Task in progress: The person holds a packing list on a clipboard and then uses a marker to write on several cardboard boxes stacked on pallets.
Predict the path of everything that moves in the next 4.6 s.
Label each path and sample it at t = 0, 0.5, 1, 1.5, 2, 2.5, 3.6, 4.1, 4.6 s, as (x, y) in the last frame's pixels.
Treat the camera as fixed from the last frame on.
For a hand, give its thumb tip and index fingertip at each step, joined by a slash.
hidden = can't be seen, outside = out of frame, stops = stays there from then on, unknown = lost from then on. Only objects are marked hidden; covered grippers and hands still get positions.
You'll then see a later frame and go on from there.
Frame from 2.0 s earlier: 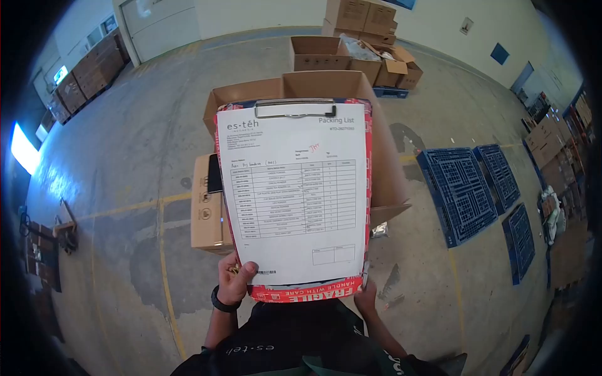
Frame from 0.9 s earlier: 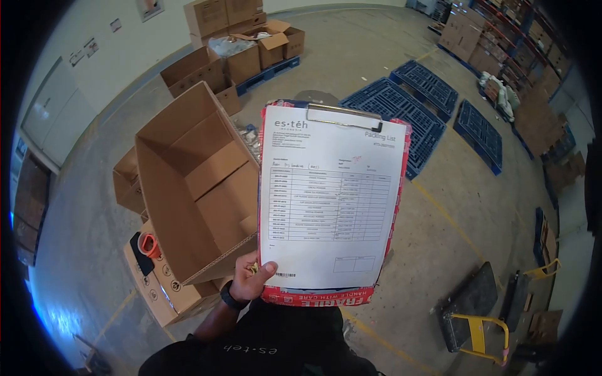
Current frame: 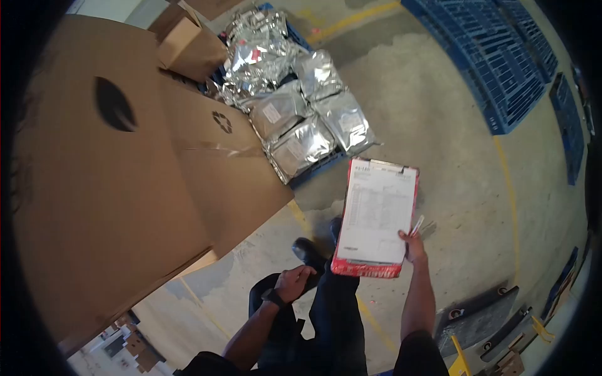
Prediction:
red clipboard with packing list: (377, 217) (335, 132) (290, 141) stops
white marker pen: (416, 228) (375, 122) (273, 233) (363, 233) (148, 212) (144, 218) (165, 203) (162, 196) (171, 227)
left hand: (309, 270)/(312, 272) (293, 245)/(295, 248) (260, 245)/(247, 239) (219, 324)/(222, 320) unknown
right hand: (399, 233)/(399, 222) (365, 130)/(361, 128) (253, 252)/(256, 245) (367, 232)/(356, 252) (135, 210)/(147, 201) (132, 223)/(146, 205) (152, 201)/(170, 194) (149, 192)/(168, 189) (165, 226)/(175, 217)

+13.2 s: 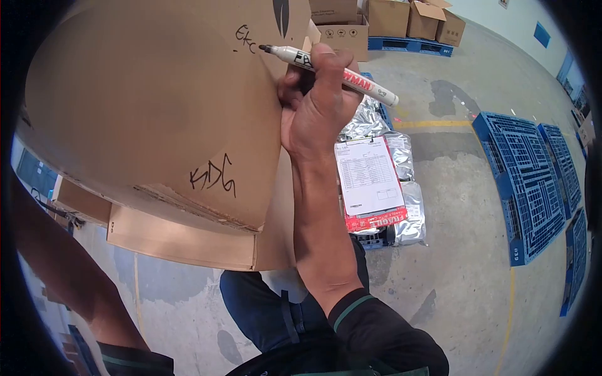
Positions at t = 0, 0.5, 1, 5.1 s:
right hand: (328, 45)/(321, 63) (325, 53)/(322, 72) (321, 48)/(318, 75) unknown

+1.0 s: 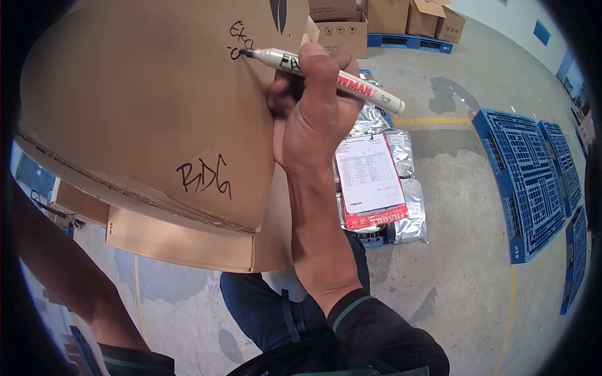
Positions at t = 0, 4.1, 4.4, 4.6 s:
white marker pen: (325, 79) hidden (320, 193) (320, 194)

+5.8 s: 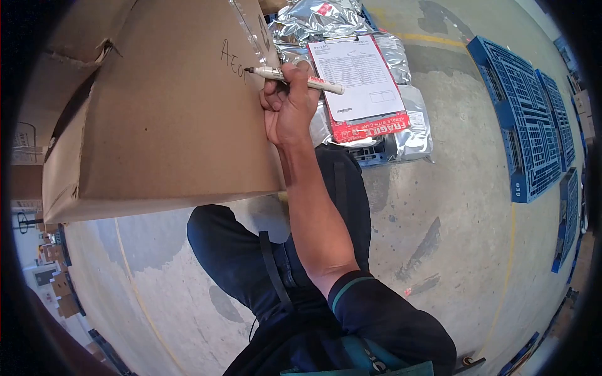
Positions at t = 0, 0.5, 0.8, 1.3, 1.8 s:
white marker pen: (294, 79) (290, 92) (291, 93) stops
right hand: (290, 66)/(293, 78) (292, 76)/(292, 91) (289, 78)/(291, 91) (295, 81)/(290, 96) (294, 78)/(291, 96)

